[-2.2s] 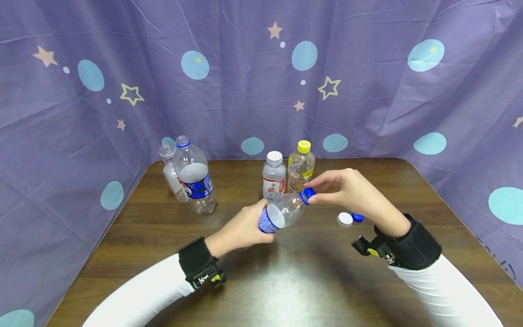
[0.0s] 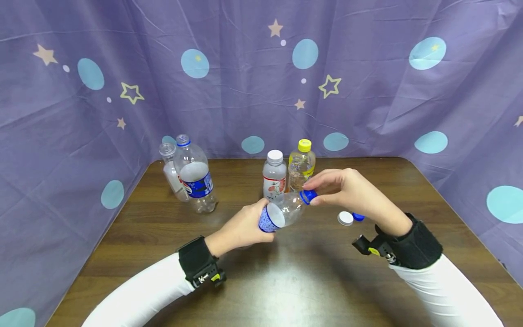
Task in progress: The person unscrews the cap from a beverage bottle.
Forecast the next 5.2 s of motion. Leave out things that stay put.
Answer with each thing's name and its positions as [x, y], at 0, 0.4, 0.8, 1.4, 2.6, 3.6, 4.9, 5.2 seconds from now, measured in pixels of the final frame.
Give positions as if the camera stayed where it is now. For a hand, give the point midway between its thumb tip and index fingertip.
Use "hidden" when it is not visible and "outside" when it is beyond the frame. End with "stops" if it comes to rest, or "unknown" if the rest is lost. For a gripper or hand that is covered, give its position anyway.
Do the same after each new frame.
clear bottle with blue label: [272, 217] [273, 218] [273, 218] [272, 218] [269, 219] [270, 219] [193, 183] [144, 172]
blue bottle cap: [309, 196] [311, 194] [310, 196] [310, 197] [376, 158] [367, 213] stops
left hand: [278, 224] [279, 225] [278, 226] [278, 226] [274, 225] [275, 227] [205, 184] [159, 167]
right hand: [313, 196] [315, 191] [315, 197] [314, 192] [378, 162] [372, 208] [330, 228] [332, 228]

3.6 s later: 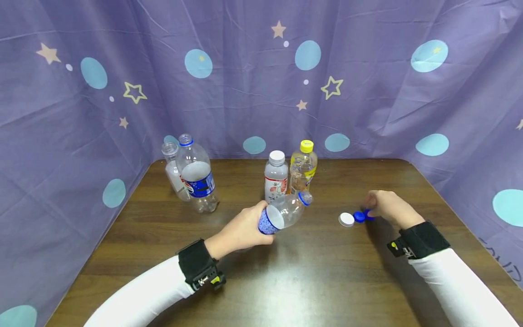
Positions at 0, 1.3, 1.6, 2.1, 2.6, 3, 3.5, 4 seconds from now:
clear bottle with blue label: [271, 219] [196, 182] [147, 171] [158, 187] stops
left hand: [277, 227] [207, 184] [162, 166] [165, 183] [167, 186] [167, 187] [137, 169] [215, 197]
right hand: [373, 210] [331, 229] [333, 229] [332, 224] [328, 213] [332, 220] [334, 222] [337, 224]

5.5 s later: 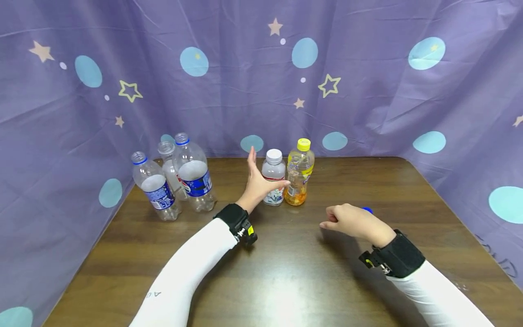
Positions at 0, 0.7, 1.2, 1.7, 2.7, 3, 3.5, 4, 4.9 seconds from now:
small bottle with red and white label: [274, 179] [268, 175] [271, 215] [273, 221] [275, 220] [276, 229] [274, 220] [272, 221] [270, 221]
white bottle cap: [274, 155] [271, 147] [287, 190] [294, 197] [300, 198] [301, 206] [298, 201] [296, 202] [293, 203]
left hand: [275, 163] [280, 172] [284, 213] [285, 221] [288, 222] [291, 231] [286, 223] [284, 223] [281, 224]
right hand: [335, 227] [333, 228] [331, 227] [315, 193] [299, 198] [299, 203] [304, 196] [305, 199] [298, 203]

